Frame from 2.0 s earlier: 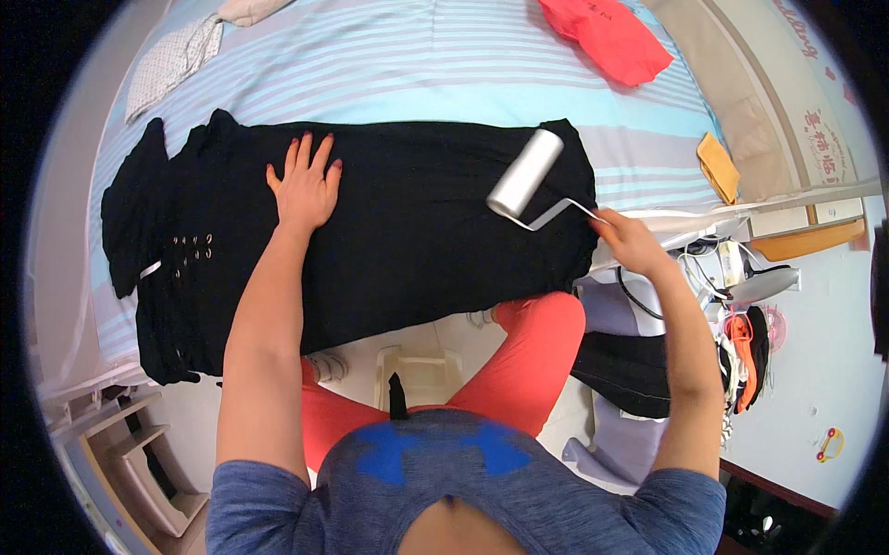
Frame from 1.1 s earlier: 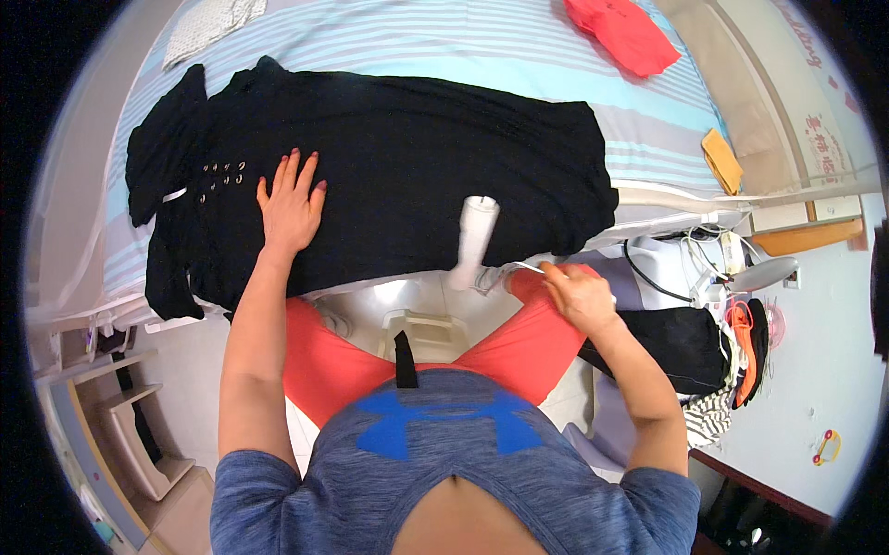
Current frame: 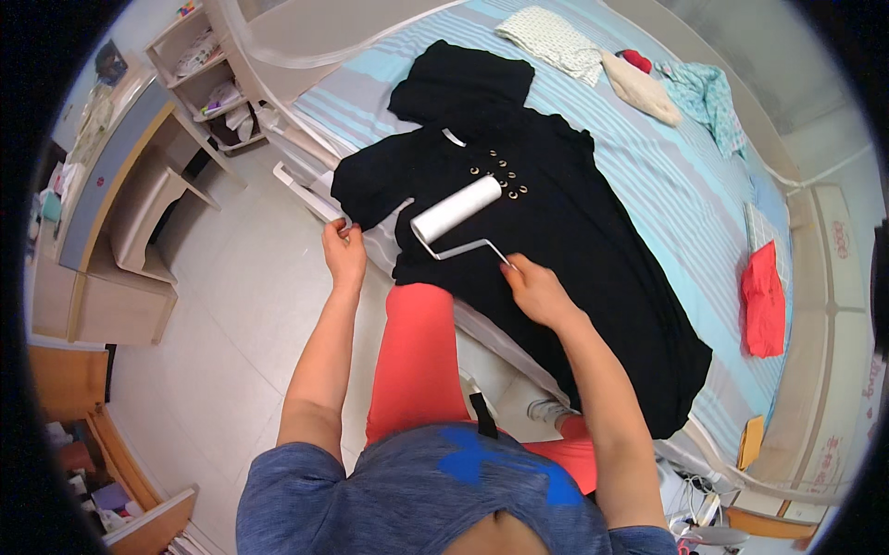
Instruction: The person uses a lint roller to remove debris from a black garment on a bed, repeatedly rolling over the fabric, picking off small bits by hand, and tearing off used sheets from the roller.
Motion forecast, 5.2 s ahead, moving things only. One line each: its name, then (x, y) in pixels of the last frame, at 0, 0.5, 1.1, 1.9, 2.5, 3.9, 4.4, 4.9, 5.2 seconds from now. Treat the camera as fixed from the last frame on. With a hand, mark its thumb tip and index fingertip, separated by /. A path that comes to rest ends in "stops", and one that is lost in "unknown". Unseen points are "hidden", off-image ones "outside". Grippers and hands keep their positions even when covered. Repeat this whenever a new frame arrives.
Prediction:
white lint roller: (456, 210) (387, 131) outside (653, 222) (701, 272) (567, 314) (558, 322) (561, 315) (559, 314)
long black lace-up dress: (549, 243) (549, 232) (520, 220) (559, 276) (557, 267) stops
left hand: (356, 228)/(344, 221) (325, 183)/(321, 185) (276, 31)/(278, 36) (518, 258)/(531, 230) (532, 307)/(547, 295) (529, 347)/(550, 317) (523, 342)/(550, 314) stops
right hand: (506, 267)/(508, 268) (437, 189)/(447, 186) (500, 72)/(474, 75) (669, 297)/(651, 287) (665, 357)/(674, 337) (602, 402)/(612, 384) (600, 404)/(608, 385) (597, 402)/(604, 385) (593, 400)/(604, 383)

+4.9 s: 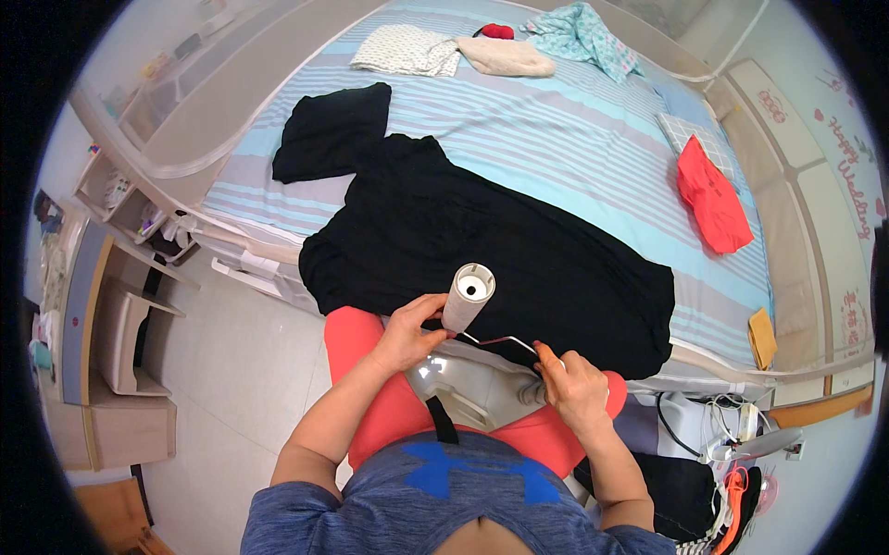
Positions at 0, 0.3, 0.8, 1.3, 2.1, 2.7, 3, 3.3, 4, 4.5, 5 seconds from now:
white lint roller: (468, 297) (467, 296) (464, 308) (481, 298) (482, 258) (476, 239) (430, 243) (554, 305) (409, 247) (606, 317) (447, 238)
left hand: (449, 335)/(454, 301) (450, 335)/(453, 301) (445, 330)/(452, 296) (446, 346)/(452, 294) (367, 220)/(372, 201) (370, 210)/(373, 193) (376, 209)/(380, 191) (372, 206)/(375, 189) (348, 221)/(356, 202) (347, 209)/(352, 194) (383, 204)/(388, 185)
right hand: (543, 367)/(540, 347) (539, 366)/(539, 346) (547, 367)/(539, 349) (551, 368)/(543, 344) (549, 300)/(542, 287) (555, 302)/(547, 282) (498, 279)/(493, 270) (618, 350)/(614, 337) (479, 279)/(473, 269) (663, 377)/(659, 369) (513, 276)/(508, 272)

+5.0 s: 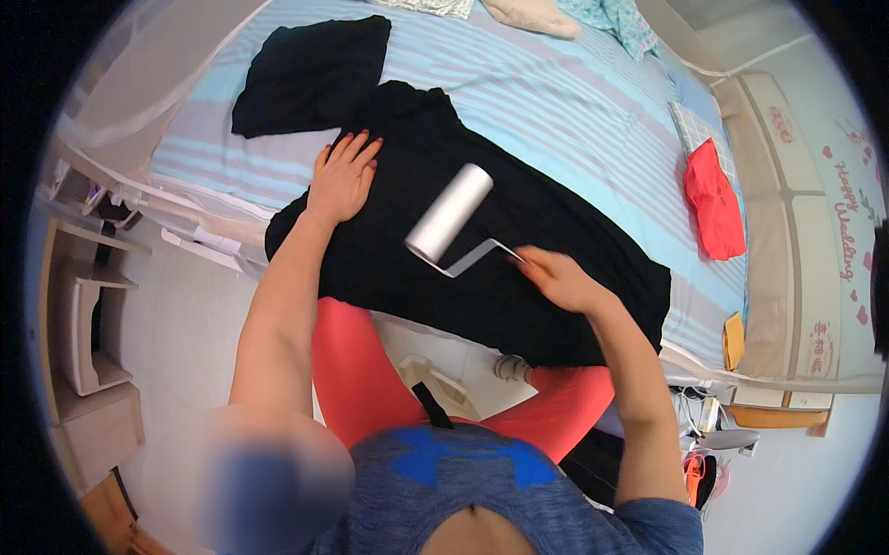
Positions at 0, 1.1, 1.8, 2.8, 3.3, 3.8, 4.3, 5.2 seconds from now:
white lint roller: (449, 214) (546, 307) (479, 218) (664, 259) (676, 266) (676, 266) (673, 264) (645, 226)
long black lace-up dress: (472, 232) (472, 232) (472, 232) (484, 248) (498, 245) (484, 246) (492, 258) (492, 258)
left hand: (370, 164)/(376, 140) (371, 196)/(376, 161) (399, 183)/(403, 154) (468, 207)/(451, 214) (587, 326)/(599, 300) (409, 293)/(415, 266) (427, 301)/(436, 284) (485, 200)/(495, 177)
right hand: (523, 267)/(515, 259) (603, 362)/(595, 352) (545, 273)/(536, 265) (650, 307)/(660, 300) (642, 282)/(643, 274) (568, 239)/(578, 235) (658, 310)/(670, 311) (647, 309)/(654, 283)

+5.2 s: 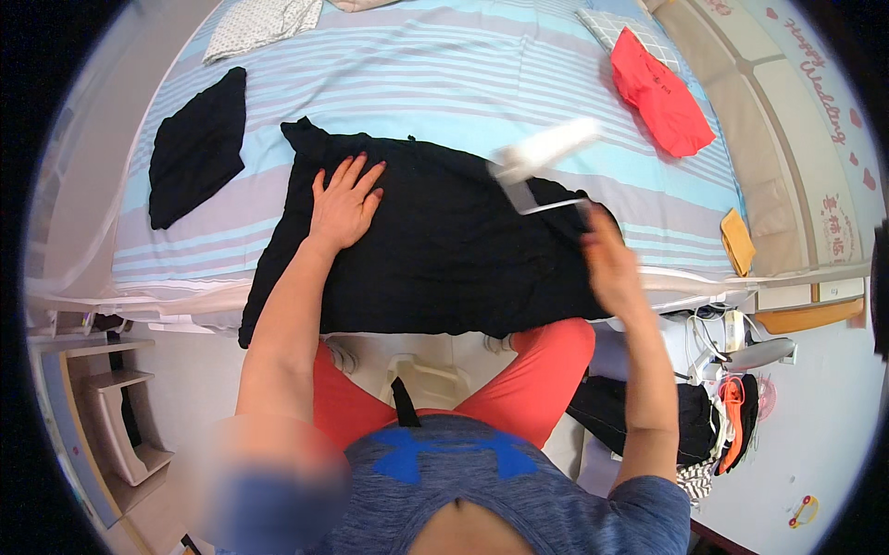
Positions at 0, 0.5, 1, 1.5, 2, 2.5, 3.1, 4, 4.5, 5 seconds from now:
white lint roller: (547, 150) (541, 257) (441, 240) (575, 291) (337, 188) (585, 251) (436, 266) (654, 201) (657, 183) (515, 110)
long black lace-up dress: (431, 239) (431, 239) (431, 239) (431, 239) (431, 239) (431, 239) (431, 239) (440, 235) (422, 227) (403, 206)
left hand: (375, 192)/(379, 165) (373, 189)/(378, 163) (348, 209)/(350, 178) (345, 215)/(346, 185) (305, 230)/(299, 199) (303, 224)/(297, 196) unknown
right hand: (592, 244)/(592, 211) (599, 302)/(612, 309) (531, 297)/(546, 296) (632, 331)/(643, 332) (432, 227)/(448, 229) (639, 289)/(652, 293) (509, 294)/(525, 294) (642, 237)/(642, 245) (648, 247)/(644, 257) (544, 191)/(555, 184)

